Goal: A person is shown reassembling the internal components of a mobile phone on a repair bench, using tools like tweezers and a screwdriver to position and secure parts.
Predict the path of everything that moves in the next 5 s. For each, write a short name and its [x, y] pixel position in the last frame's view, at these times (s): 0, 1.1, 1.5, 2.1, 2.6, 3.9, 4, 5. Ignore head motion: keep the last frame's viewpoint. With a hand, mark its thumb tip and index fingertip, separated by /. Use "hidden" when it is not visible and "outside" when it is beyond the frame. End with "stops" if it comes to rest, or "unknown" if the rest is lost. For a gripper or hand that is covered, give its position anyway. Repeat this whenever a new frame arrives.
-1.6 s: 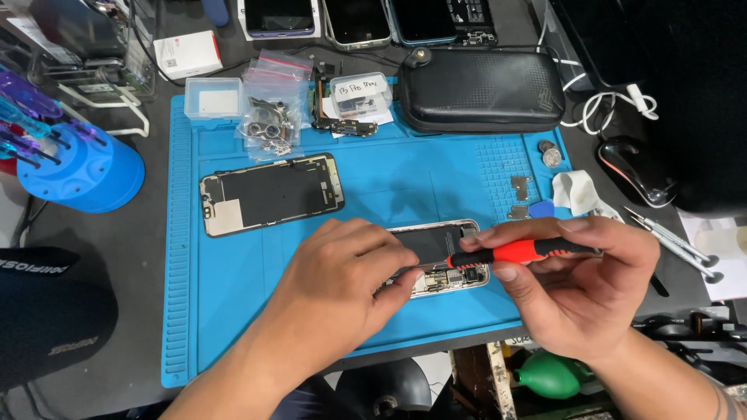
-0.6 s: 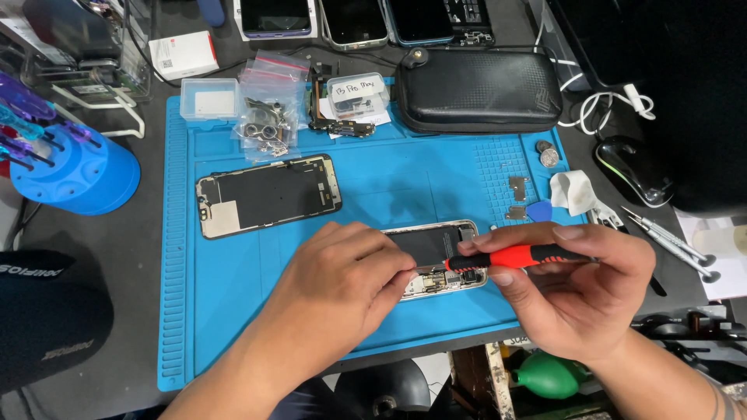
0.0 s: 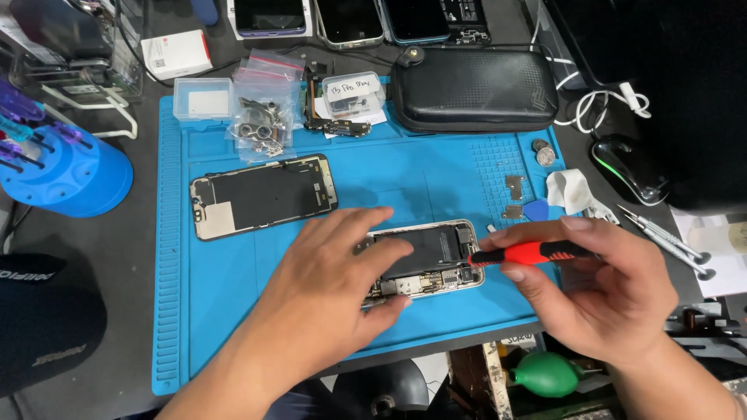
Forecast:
red and black screwdriver: [521, 253] [495, 265] [487, 275] [483, 270] [476, 267] [477, 262] [477, 262] [484, 261]
left hand: [401, 303]/[403, 251] [393, 302]/[413, 292] [395, 301]/[410, 297] [394, 301]/[409, 295] [396, 302]/[412, 292] [396, 307]/[408, 291] [394, 308]/[406, 292] [381, 305]/[408, 239]
right hand: [513, 274]/[570, 231] [489, 287]/[516, 242] [474, 301]/[506, 259] [504, 291]/[505, 243] [502, 285]/[487, 250] [505, 280]/[489, 239] [502, 280]/[488, 241] [498, 280]/[504, 235]

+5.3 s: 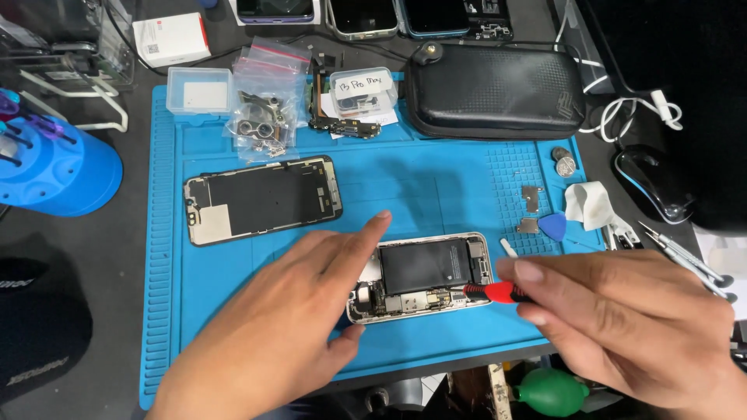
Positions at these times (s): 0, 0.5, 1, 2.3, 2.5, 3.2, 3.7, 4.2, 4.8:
opened white phone chassis: [419, 278] [421, 281] [421, 282] [422, 284] [423, 285] [425, 285] [426, 290] [431, 236] [401, 297]
red and black screwdriver: [501, 292] [505, 293] [503, 312] [554, 181] [498, 195] [652, 202] [638, 215] stops
left hand: [353, 329]/[386, 214] [358, 335]/[390, 224] [359, 334]/[393, 232] [360, 337]/[397, 235] [361, 338]/[397, 234] [372, 336]/[393, 237] [375, 333]/[399, 242] [407, 274]/[368, 312] [375, 254]/[340, 297]
right hand: [536, 319]/[523, 261] [534, 311]/[534, 257] [509, 333]/[516, 288] [582, 210]/[608, 189] [519, 217]/[530, 218] [656, 220]/[670, 232] [461, 337]/[456, 238] [409, 319]/[457, 179] [552, 319]/[563, 287]

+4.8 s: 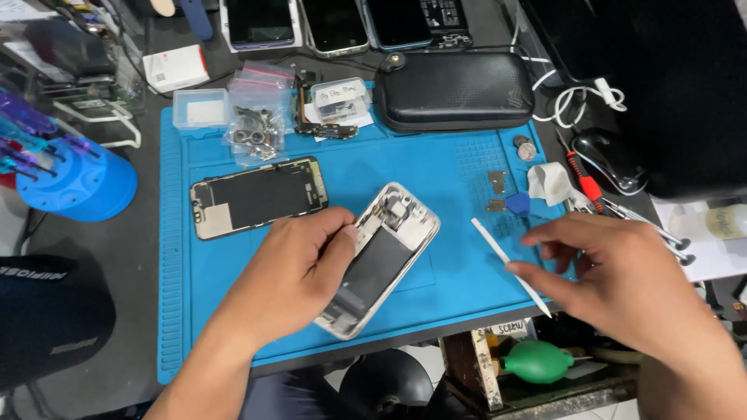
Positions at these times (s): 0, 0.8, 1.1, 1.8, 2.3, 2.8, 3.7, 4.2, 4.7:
black tweezers with white tips: [598, 228] [604, 232] [642, 237] [527, 216] [463, 202] [459, 208] [458, 209] [457, 213] [456, 219]
left hand: [353, 227]/[325, 264] [382, 307]/[379, 223] [382, 313]/[390, 233] [386, 310]/[391, 255] [385, 313]/[391, 255] [386, 315]/[392, 244] [381, 312]/[395, 244] [385, 315]/[394, 242] [380, 312]/[396, 249]
right hand: [515, 277]/[524, 249] [617, 252]/[624, 240] [656, 251]/[656, 233] [519, 234]/[520, 213] [457, 214]/[459, 206] [454, 220]/[460, 209] [452, 223]/[458, 210] [450, 227]/[453, 213] [446, 237]/[454, 221]

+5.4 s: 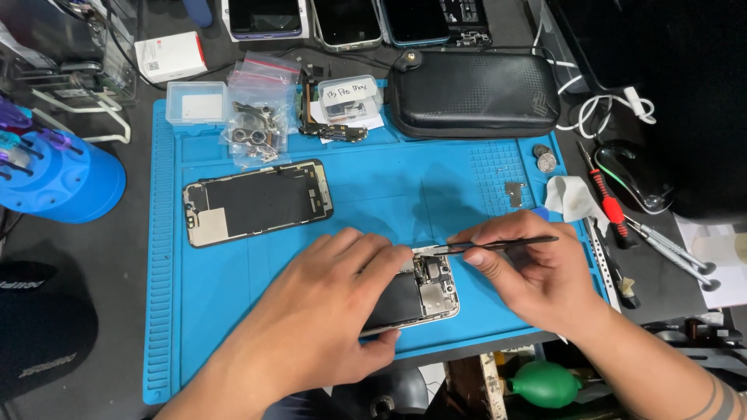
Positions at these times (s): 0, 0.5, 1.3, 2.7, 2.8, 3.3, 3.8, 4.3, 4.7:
opened white phone chassis: [390, 293] [390, 292] [390, 292] [391, 278] [387, 272] [382, 277] [415, 263] [423, 275] [427, 282]
black tweezers with white tips: [486, 246] [485, 248] [487, 246] [515, 304] [531, 296] [464, 305] [470, 261] [461, 245] [542, 290]
left hand: [394, 335]/[407, 259] [392, 335]/[400, 273] [395, 333]/[401, 270] [401, 309]/[388, 247] [401, 302]/[380, 236] [393, 318]/[356, 217] outside/[403, 263] [333, 290]/[357, 192] [370, 318]/[397, 237]
right hand: [468, 257]/[479, 240] [466, 260]/[476, 244] [468, 257]/[481, 241] [490, 317]/[505, 297] [503, 303]/[510, 286] [438, 355]/[446, 320] [414, 371]/[447, 264] [466, 328]/[441, 260] [538, 307]/[514, 270]

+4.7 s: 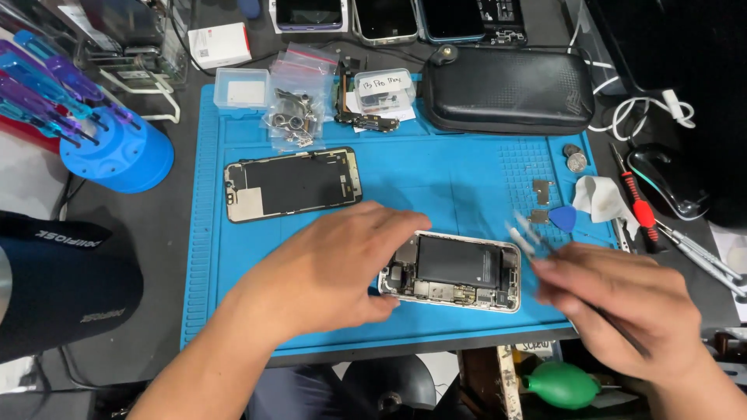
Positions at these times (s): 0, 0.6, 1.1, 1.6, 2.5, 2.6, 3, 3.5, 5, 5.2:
opened white phone chassis: [449, 272] [444, 250] stops
black tweezers with white tips: [566, 283] [518, 322] [477, 318] [473, 318] [473, 315] [472, 316] stops
left hand: [391, 303]/[422, 226] [383, 308]/[412, 277] [388, 299]/[403, 283] [384, 297]/[403, 281] [382, 294]/[405, 281] [381, 294]/[406, 281] [381, 294]/[402, 283] [379, 289]/[403, 283] [378, 284]/[407, 276] [378, 282]/[404, 274]
right hand: [561, 300]/[538, 263] [497, 337]/[472, 312] [468, 327]/[451, 310] [461, 324]/[446, 309] stops

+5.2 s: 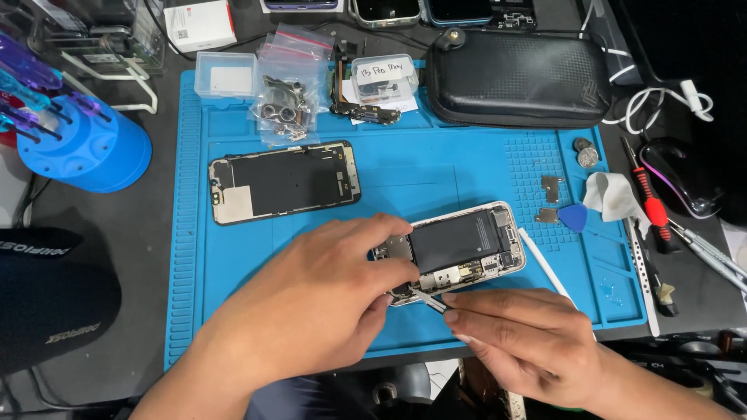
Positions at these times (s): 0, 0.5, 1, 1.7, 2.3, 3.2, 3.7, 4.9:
right hand: [469, 333]/[451, 322] [469, 328]/[453, 313] [466, 330]/[449, 314] [466, 329]/[450, 314] [467, 327]/[450, 311] [463, 323]/[449, 306] stops

